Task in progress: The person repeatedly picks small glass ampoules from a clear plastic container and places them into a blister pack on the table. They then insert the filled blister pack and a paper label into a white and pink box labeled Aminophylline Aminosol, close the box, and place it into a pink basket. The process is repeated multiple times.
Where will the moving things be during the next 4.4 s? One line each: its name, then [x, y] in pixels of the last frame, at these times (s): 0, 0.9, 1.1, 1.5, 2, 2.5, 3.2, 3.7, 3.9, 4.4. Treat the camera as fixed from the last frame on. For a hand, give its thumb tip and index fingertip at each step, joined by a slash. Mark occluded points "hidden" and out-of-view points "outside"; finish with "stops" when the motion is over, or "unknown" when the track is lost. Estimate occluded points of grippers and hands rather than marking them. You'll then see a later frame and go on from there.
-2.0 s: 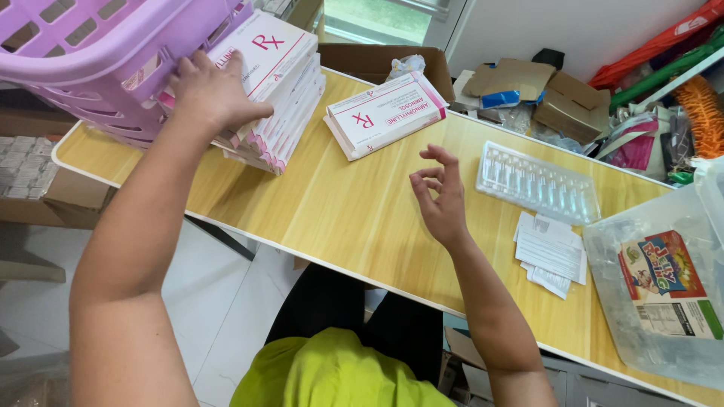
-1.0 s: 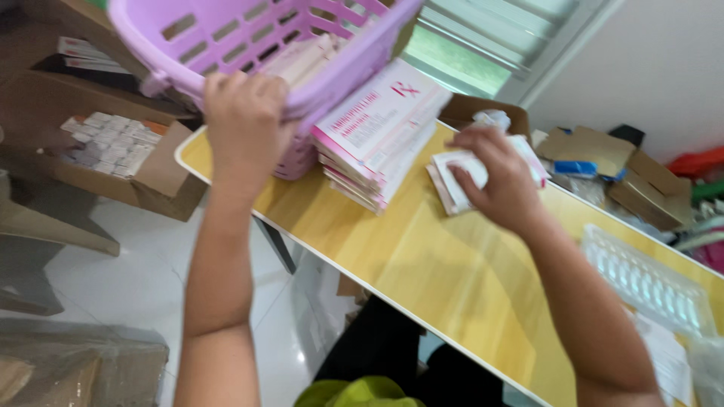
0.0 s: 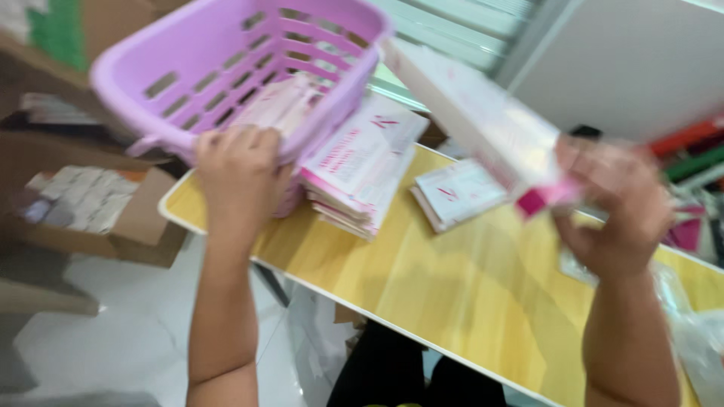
white and pink Aminophylline box: [475, 119] [478, 258] stops
clear plastic blister tray: [618, 272] [618, 272] [608, 267] [599, 268] [637, 230] [639, 332] [595, 334] [694, 336] [673, 325] [681, 322]
left hand: [292, 158]/[278, 146] [544, 265]/[536, 258] [537, 263]/[530, 257] [536, 257]/[537, 254] [543, 272]/[541, 268] [540, 274]/[574, 278] [513, 314]/[529, 307] [561, 308]/[582, 304] [559, 303]/[573, 294] [581, 307]/[572, 277]
right hand: [539, 186]/[561, 163] [588, 328]/[595, 314] [583, 283]/[585, 274] [561, 269]/[560, 269] [643, 242]/[642, 242] [584, 340]/[589, 331] outside [709, 365]/[703, 354] outside outside

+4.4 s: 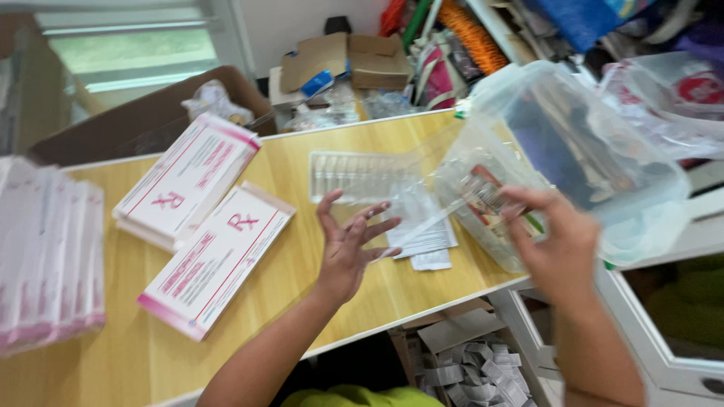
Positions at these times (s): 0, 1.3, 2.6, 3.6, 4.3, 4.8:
clear plastic blister tray: [398, 203] [413, 203] [397, 191] [403, 202] stops
small glass ampoule: [509, 211] [361, 233] [356, 229] [350, 238] [348, 229] [356, 229]
small glass ampoule: hidden hidden [385, 218] [364, 229] [362, 220] [369, 222]
small glass ampoule: hidden hidden hidden hidden [533, 118] [428, 208]
left hand: [359, 221]/[345, 194] [376, 246]/[353, 195] [375, 242]/[342, 196] [374, 240]/[342, 198] [374, 231]/[339, 191] [386, 233]/[349, 186]
right hand: [507, 213]/[510, 193] [511, 167]/[500, 157] [401, 236]/[403, 226] [506, 186]/[495, 178] [545, 110]/[540, 101] [444, 206]/[437, 176]

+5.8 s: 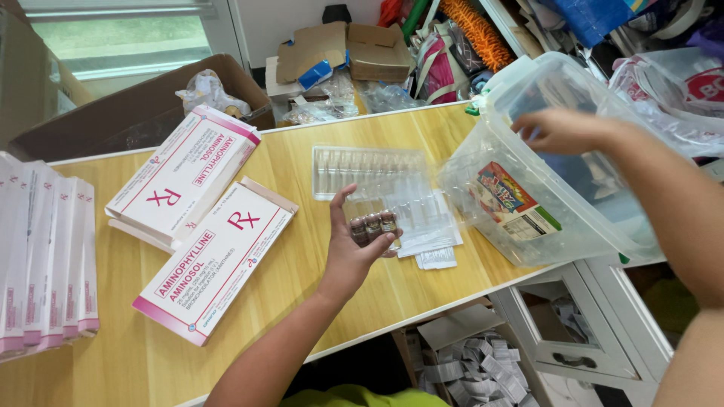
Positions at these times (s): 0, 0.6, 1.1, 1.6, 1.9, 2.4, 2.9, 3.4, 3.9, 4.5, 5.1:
clear plastic blister tray: [405, 210] [404, 201] [415, 213] [409, 224] [408, 226] [416, 240] [405, 250] [403, 255] [386, 249] stops
small glass ampoule: [358, 231] [346, 229] [355, 226] [360, 229] [359, 231] [364, 237] [356, 246] [347, 254] [338, 263] [338, 263] hidden
small glass ampoule: [372, 226] [361, 224] [370, 221] [375, 225] [376, 227] [377, 239] [368, 246] [359, 254] [349, 261] [349, 261] hidden
small glass ampoule: [388, 222] [376, 220] [384, 218] [391, 223] [392, 225] [388, 241] [369, 256] [366, 263] [361, 257] [361, 257] hidden
small glass ampoule: hidden hidden [511, 151] [410, 224] [409, 229] [399, 243] [382, 258] [379, 263] [374, 255] [374, 255] hidden
small glass ampoule: hidden hidden hidden hidden hidden hidden hidden hidden [565, 88] [391, 245] [383, 252]
left hand: [391, 236]/[356, 188] [380, 233]/[343, 188] [387, 232]/[351, 183] [394, 238]/[361, 185] [393, 241]/[361, 188] [385, 241]/[369, 201] [367, 249]/[349, 203] [367, 258]/[351, 218] [359, 254]/[334, 219] [357, 250]/[328, 214] [374, 254]/[355, 205]
right hand: [522, 150]/[513, 138] [495, 159]/[491, 155] [556, 128]/[548, 121] [404, 207]/[424, 198] [402, 208]/[428, 201] [517, 150]/[511, 140] [472, 160]/[472, 168] [471, 169]/[469, 164] [573, 84]/[579, 73] [391, 238]/[391, 220] [590, 96]/[605, 80]

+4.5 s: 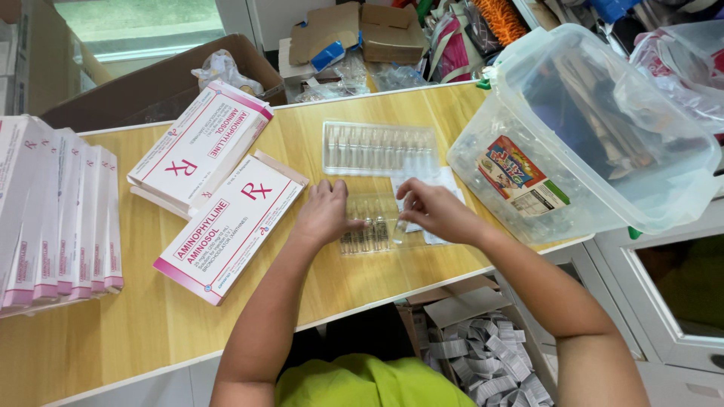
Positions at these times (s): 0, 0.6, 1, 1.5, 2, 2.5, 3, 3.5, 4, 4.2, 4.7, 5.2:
small glass ampoule: [400, 224] [389, 215] stops
small glass ampoule: hidden hidden hidden hidden [576, 78] [406, 220] [397, 224] stops
small glass ampoule: hidden hidden hidden hidden hidden hidden hidden hidden hidden [580, 74] [435, 213] [407, 223]
left hand: [366, 229]/[339, 193] [384, 233]/[366, 183] [402, 273]/[402, 210] [402, 276]/[400, 214] [400, 265]/[397, 200] [396, 263]/[389, 191] [395, 265]/[396, 216] [395, 268]/[396, 219] [395, 267]/[396, 218] stops
right hand: [401, 217]/[401, 199] [609, 69]/[626, 51] [501, 165]/[495, 161] [507, 136]/[505, 141] [624, 67]/[616, 63] [412, 216]/[405, 212] [568, 103]/[579, 84] [499, 176]/[491, 168] [517, 139]/[505, 119] [585, 86]/[583, 72] [425, 220]/[429, 199] [446, 216]/[454, 193]

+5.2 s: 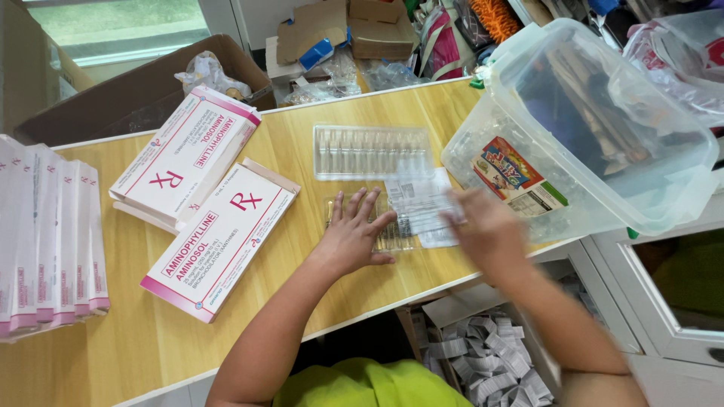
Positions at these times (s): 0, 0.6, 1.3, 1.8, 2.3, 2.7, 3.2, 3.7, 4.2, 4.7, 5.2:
small glass ampoule: hidden hidden [581, 99] [410, 224] [412, 214] stops
small glass ampoule: hidden hidden hidden hidden hidden hidden [542, 110] [455, 199] [420, 216] stops
left hand: [393, 264]/[393, 213] [407, 262]/[410, 229] [404, 273]/[400, 207] [400, 263]/[392, 200] [413, 259]/[421, 236] [400, 268]/[416, 248] [401, 261]/[422, 238] [400, 245]/[406, 201] [400, 247]/[403, 203] [398, 252]/[420, 227] [395, 265]/[412, 243]
right hand: [442, 215]/[450, 192] [479, 161]/[470, 152] [590, 116]/[602, 87] [428, 251]/[408, 228] [582, 92]/[568, 78] [502, 186]/[491, 179] [549, 120]/[542, 113] [460, 210]/[457, 195] [426, 224]/[428, 215] [609, 94]/[607, 89] [500, 190]/[494, 186]

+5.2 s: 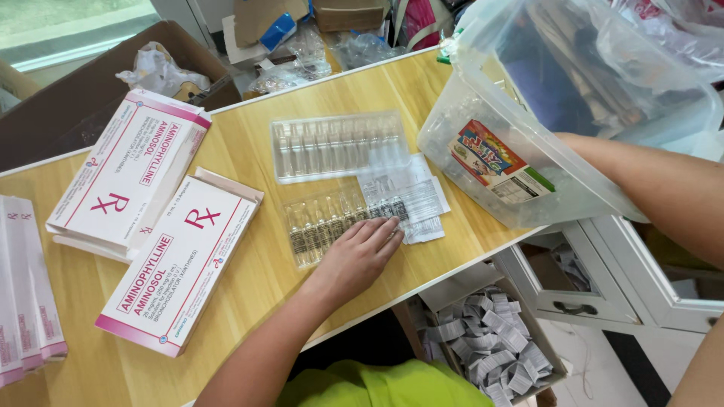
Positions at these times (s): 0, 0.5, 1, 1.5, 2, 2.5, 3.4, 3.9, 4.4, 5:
white and pink Aminophylline box: [180, 261] [180, 261] [180, 261] [180, 261] [180, 261] [180, 261] [180, 261] [180, 261] [175, 250] [170, 276]
clear plastic blister tray: [358, 224] [358, 224] [358, 224] [358, 224] [358, 224] [358, 224] [358, 224] [358, 224] [333, 227] [337, 240]
folded paper leaflet: [412, 203] [412, 203] [412, 203] [412, 203] [412, 203] [413, 204] [467, 210] [380, 227] [332, 229] [339, 242]
small glass ampoule: [297, 239] [297, 239] [297, 239] [297, 239] [297, 239] [297, 239] [297, 239] [297, 239] [272, 253] [278, 266]
small glass ampoule: [310, 235] [310, 235] [310, 235] [310, 235] [310, 235] [310, 235] [310, 235] [310, 235] [290, 243] [296, 255]
small glass ampoule: hidden hidden [509, 141] [414, 196] [406, 197] [406, 197] [406, 197] hidden hidden hidden
left hand: [381, 256]/[396, 230] [382, 248]/[399, 224] [383, 237]/[400, 215] [380, 235]/[393, 218] [380, 232]/[391, 217] [374, 237]/[385, 225] [384, 250]/[395, 236] [379, 202]/[370, 179] [258, 227]/[220, 170] [271, 245]/[285, 218]
right hand: [486, 162]/[480, 157] [495, 129]/[487, 114] [538, 131]/[532, 99] [417, 193]/[411, 168] [433, 196]/[434, 184] [436, 204]/[438, 180] [518, 186]/[527, 190] [415, 203]/[430, 182] [359, 250]/[324, 210] [366, 244]/[335, 219]

